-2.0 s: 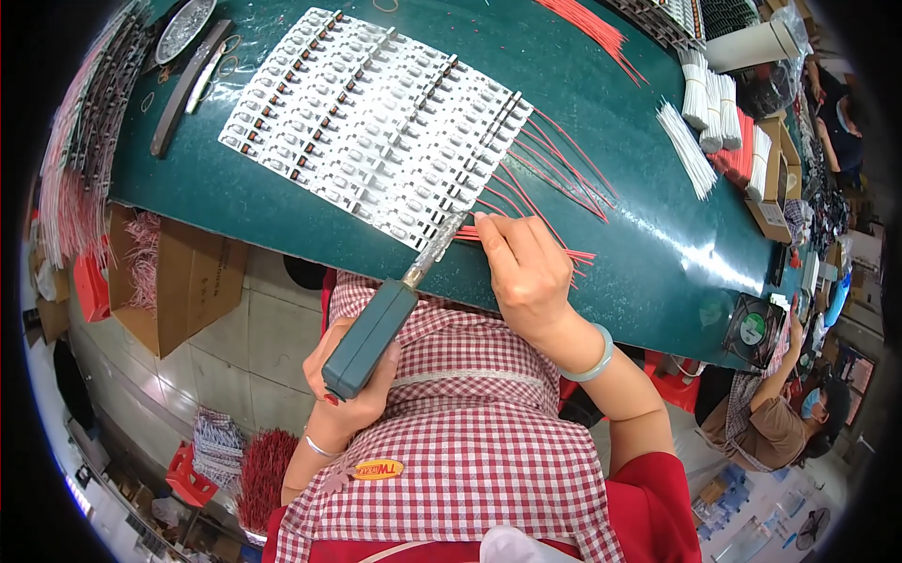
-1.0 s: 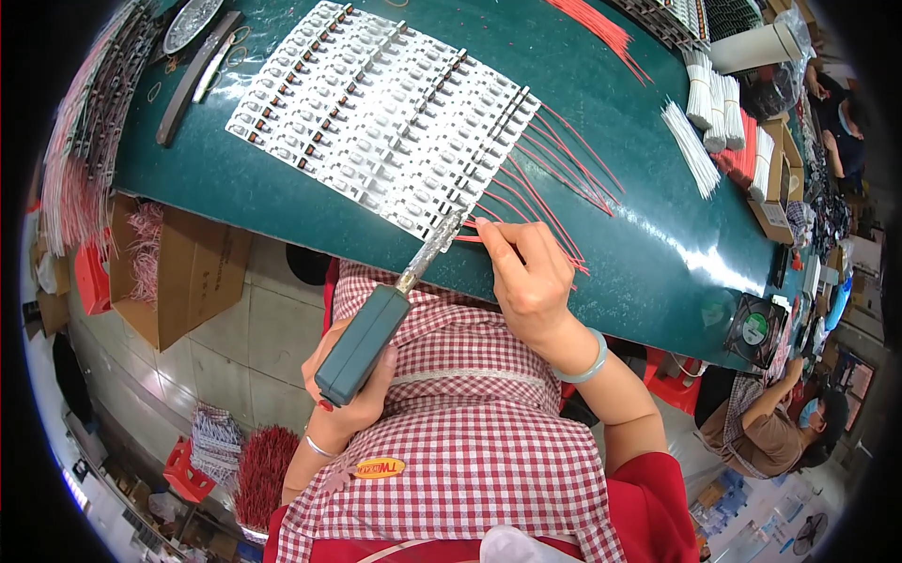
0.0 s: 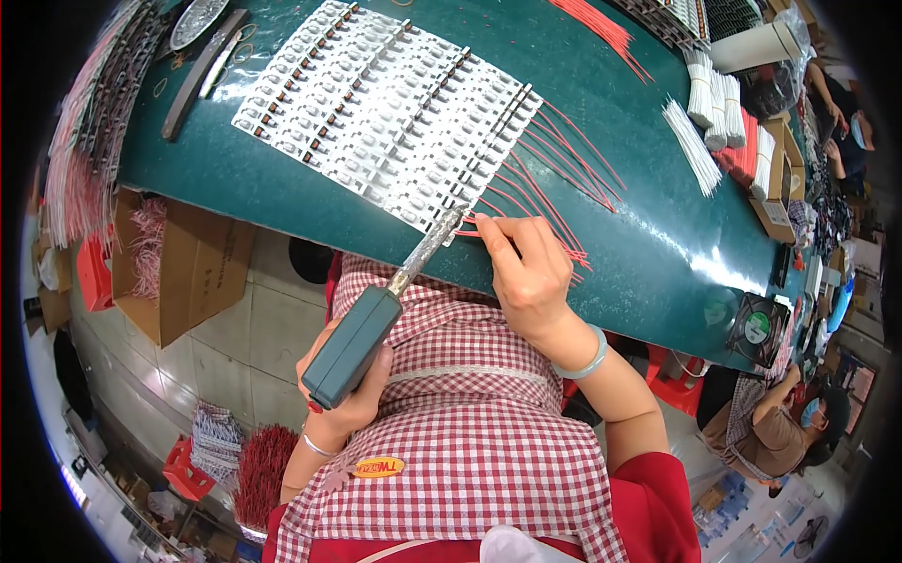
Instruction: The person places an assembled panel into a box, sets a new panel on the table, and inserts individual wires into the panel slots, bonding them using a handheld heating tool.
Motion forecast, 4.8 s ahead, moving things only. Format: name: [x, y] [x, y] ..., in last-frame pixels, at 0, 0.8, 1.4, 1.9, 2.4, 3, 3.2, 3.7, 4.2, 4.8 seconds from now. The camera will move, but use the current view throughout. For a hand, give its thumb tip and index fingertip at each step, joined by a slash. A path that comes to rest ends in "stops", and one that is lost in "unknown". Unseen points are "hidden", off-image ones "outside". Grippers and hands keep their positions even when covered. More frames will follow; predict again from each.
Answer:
dark green soldering gun: [365, 331] [372, 331] [369, 336] [360, 344] [370, 344] [330, 340] [322, 327] [320, 291] [326, 270] [323, 281]
small bunch of red wires: [521, 243] [515, 251] [513, 253] [512, 258] [510, 260] [514, 260] [534, 228] [591, 38] hidden hidden
left hand: [383, 355]/[371, 332] [384, 357]/[376, 338] [383, 359]/[374, 346] [377, 365]/[365, 346] [381, 367]/[373, 349] [367, 362]/[347, 329] [360, 349]/[336, 316] [353, 315]/[332, 284] [355, 293]/[335, 258] [357, 305]/[332, 265]
right hand: [495, 241]/[484, 216] [488, 247]/[478, 226] [484, 249]/[476, 228] [483, 253]/[475, 235] [481, 261]/[469, 238] [487, 256]/[476, 240] [511, 226]/[498, 209] [563, 29]/[561, 14] [676, 142]/[681, 136] [689, 137]/[683, 121]

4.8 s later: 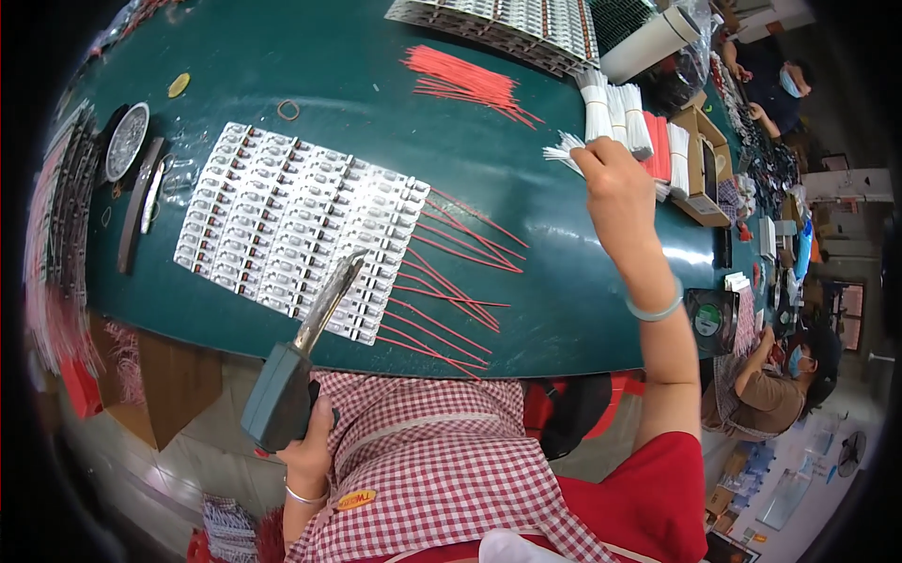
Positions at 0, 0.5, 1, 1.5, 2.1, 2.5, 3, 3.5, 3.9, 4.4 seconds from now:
dark green soldering gun: [283, 384] [260, 386] [328, 334] [354, 295] [370, 295] [351, 315] [363, 316] [353, 326] [366, 316] [334, 337]
small bunch of white wires: [592, 158] [544, 185] [494, 211] [485, 216] [485, 215] [484, 217] [480, 225] stops
left hand: [317, 398]/[287, 370] [306, 413]/[264, 365] [364, 377]/[339, 330] [375, 325]/[365, 307] [383, 325]/[375, 311] [377, 342]/[363, 320] [380, 346]/[370, 328] [377, 349]/[367, 331] [380, 344]/[372, 326] [373, 365]/[361, 342]
right hand: [588, 170]/[578, 157] [520, 192]/[516, 193] [456, 206]/[445, 195] [453, 225]/[441, 201] [451, 226]/[441, 201] [451, 225]/[441, 201] [448, 233]/[440, 209] stops

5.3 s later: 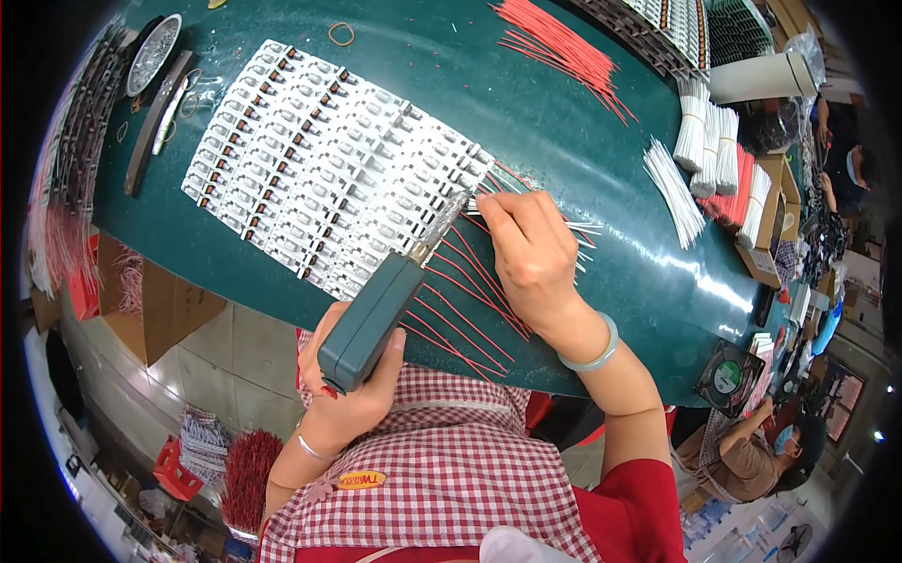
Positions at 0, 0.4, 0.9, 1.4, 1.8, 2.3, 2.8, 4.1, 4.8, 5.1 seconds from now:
dark green soldering gun: [382, 307] [358, 324] [370, 328] [374, 325] [359, 339] [371, 337] [351, 351] [350, 362] [358, 364] [361, 361]
small bunch of white wires: [531, 228] [532, 227] [527, 236] [526, 236] [528, 239] [519, 249] [520, 250] [513, 261] [506, 271] [506, 271]
left hand: [394, 337]/[389, 323] [385, 351]/[370, 326] [386, 355]/[378, 333] [387, 352]/[380, 335] [381, 362]/[370, 341] [384, 363]/[375, 345] [375, 373]/[365, 354] [370, 384]/[359, 363] [373, 382]/[364, 365] [374, 378]/[367, 363]
right hand: [494, 228]/[489, 198] [494, 225]/[488, 199] [487, 238]/[482, 208] [488, 237]/[481, 207] [489, 241]/[483, 208] [482, 244]/[469, 221] [480, 251]/[471, 221] [471, 261]/[466, 233] [469, 269]/[458, 242] [469, 270]/[458, 244]

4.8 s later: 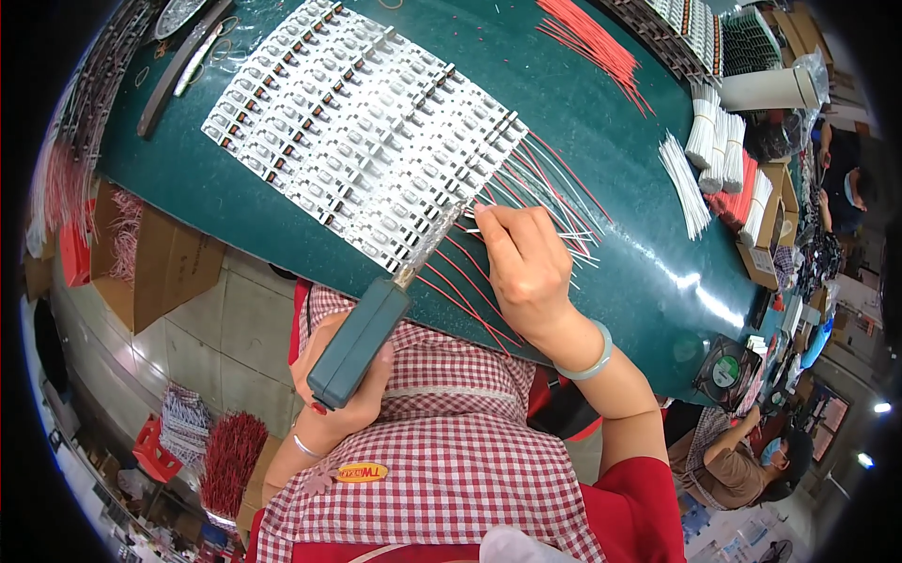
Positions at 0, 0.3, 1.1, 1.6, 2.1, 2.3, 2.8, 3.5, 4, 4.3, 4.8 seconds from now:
dark green soldering gun: [369, 328] [373, 324] [358, 338] [371, 333] [346, 349] [351, 348] [366, 344] [353, 353] [353, 355] [333, 360] [343, 357]
small bunch of white wires: [530, 239] [530, 240] [526, 252] [522, 252] [523, 255] [515, 264] [514, 265] [507, 276] [506, 275] [507, 278] [495, 280]
left hand: [383, 349]/[377, 328] [385, 344]/[380, 326] [375, 360]/[366, 337] [380, 352]/[374, 336] [370, 367]/[358, 342] [370, 366]/[358, 344] [374, 359]/[368, 345] [365, 372]/[356, 353] [367, 371]/[359, 357] [356, 378]/[348, 360] [359, 379]/[351, 360]
right hand: [492, 236]/[485, 206] [492, 237]/[485, 208] [487, 249]/[481, 217] [484, 245]/[475, 218] [483, 242]/[473, 220] [476, 251]/[465, 230] [475, 251]/[464, 230] [468, 257]/[457, 242] [467, 257]/[454, 239] [471, 273]/[457, 243] [466, 275]/[445, 249]

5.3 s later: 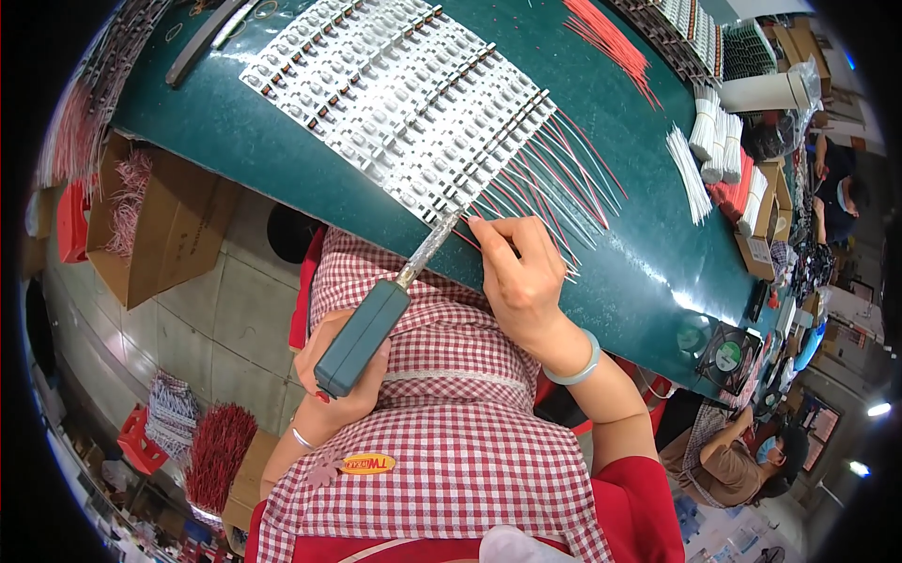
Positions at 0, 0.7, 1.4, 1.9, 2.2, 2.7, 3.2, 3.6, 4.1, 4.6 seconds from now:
dark green soldering gun: [374, 322] [377, 320] [353, 333] [357, 335] [134, 385] [269, 334] [352, 327] [297, 327] hidden [155, 90]
left hand: [381, 340]/[377, 326] [381, 339]/[375, 327] [367, 355]/[359, 334] [370, 357]/[362, 342] [175, 365]/[152, 343] [308, 368]/[282, 329] [360, 352]/[356, 337] [333, 349]/[325, 330] unknown
right hand: [488, 239]/[477, 220] [484, 240]/[481, 221] [483, 240]/[479, 224] [476, 242]/[473, 227] [475, 242]/[471, 226] [471, 244]/[469, 229] [473, 244]/[472, 230] [473, 242]/[468, 228] [498, 245]/[496, 236] [668, 167]/[676, 156]

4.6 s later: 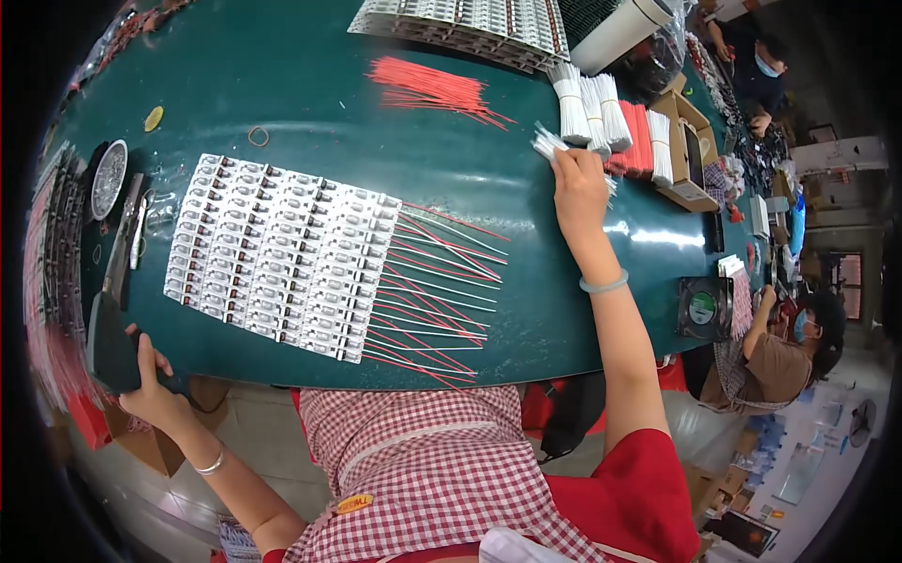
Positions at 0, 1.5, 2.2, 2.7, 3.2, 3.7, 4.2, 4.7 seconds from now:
dark green soldering gun: [113, 331] [306, 453] [334, 453] [335, 453] [323, 465] [285, 460] [296, 451] [301, 447]
small bunch of white wires: [575, 163] [418, 362] [427, 360] [426, 360] [426, 360] [423, 359] [363, 344] [362, 342]
left hand: [141, 334]/[134, 323] [340, 469]/[318, 450] [348, 464]/[336, 455] [348, 466]/[337, 458] [344, 471]/[330, 460] [319, 472]/[291, 452] [315, 459]/[300, 447] [312, 455]/[303, 448]
right hand: [554, 166]/[556, 151] [391, 360]/[376, 356] [397, 358]/[377, 353] [398, 359]/[378, 354] [402, 365]/[379, 352] [403, 366]/[376, 357] [344, 346]/[317, 341] [344, 351]/[317, 337]

